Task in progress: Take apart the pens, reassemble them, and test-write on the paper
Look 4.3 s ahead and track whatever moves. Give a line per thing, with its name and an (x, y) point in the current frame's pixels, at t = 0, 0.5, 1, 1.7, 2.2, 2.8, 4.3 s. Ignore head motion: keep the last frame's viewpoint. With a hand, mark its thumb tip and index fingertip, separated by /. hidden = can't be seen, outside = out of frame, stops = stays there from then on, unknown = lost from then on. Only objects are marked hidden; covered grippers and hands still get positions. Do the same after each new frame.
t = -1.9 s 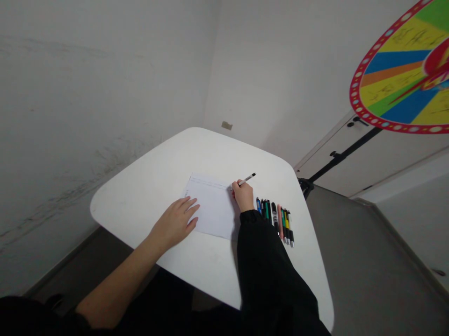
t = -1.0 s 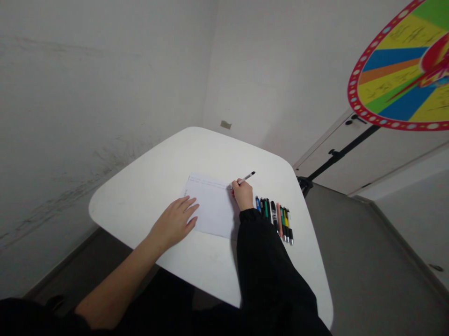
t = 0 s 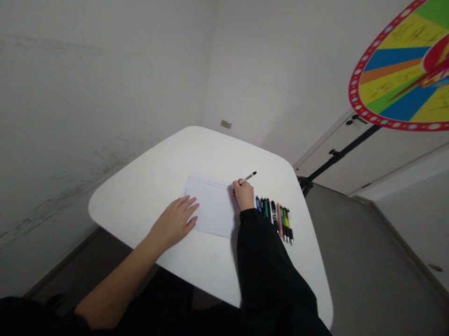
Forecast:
white pen with black ends: (246, 179) (245, 180) (253, 181) (248, 188) (249, 191) (280, 218) (293, 225)
right hand: (236, 183)/(234, 190) (235, 183)/(234, 190) (242, 178)/(240, 186) (238, 188)/(260, 175) (238, 190)/(259, 175) (275, 225)/(278, 215) (298, 222)/(293, 222)

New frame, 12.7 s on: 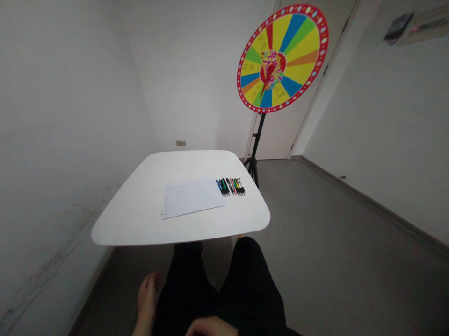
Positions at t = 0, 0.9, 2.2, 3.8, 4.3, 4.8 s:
left hand: (155, 273)/(159, 273) (175, 218)/(167, 203) (169, 211)/(166, 205) stops

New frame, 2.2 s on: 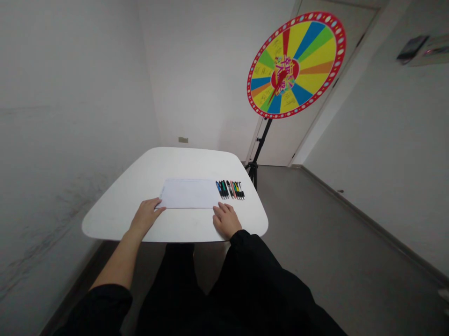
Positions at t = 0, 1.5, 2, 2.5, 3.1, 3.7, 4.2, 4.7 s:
bunch of colored pens: (229, 189) (229, 185) (229, 187) (229, 187) (228, 187) (193, 189) (165, 200) hidden
left hand: (164, 207)/(162, 201) (166, 208)/(163, 203) (166, 207)/(164, 202) (166, 207)/(164, 203) (167, 206)/(164, 199) (176, 189)/(177, 189) (168, 190)/(167, 193) unknown
right hand: (215, 216)/(214, 207) (221, 191)/(232, 183) (222, 192)/(235, 185) (223, 190)/(233, 183) (227, 195)/(232, 186) (189, 197)/(189, 186) (165, 213)/(169, 187) (205, 202)/(202, 195)

